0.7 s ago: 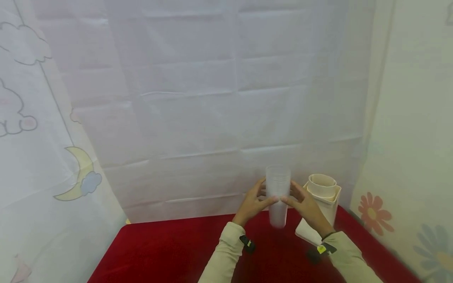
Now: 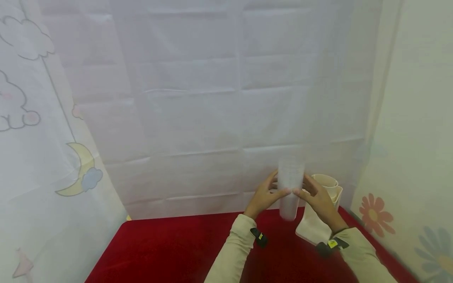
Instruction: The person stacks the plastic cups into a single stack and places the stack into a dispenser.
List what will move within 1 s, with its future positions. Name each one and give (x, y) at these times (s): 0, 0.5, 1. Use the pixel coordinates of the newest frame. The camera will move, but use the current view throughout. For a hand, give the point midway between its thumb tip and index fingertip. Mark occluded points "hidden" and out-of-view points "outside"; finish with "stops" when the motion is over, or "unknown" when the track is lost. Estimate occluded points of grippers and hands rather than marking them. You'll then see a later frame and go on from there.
stack of translucent plastic cups: (290, 188) (296, 183) (307, 172)
left hand: (291, 179) (297, 174) (306, 166)
right hand: (302, 181) (309, 176) (319, 168)

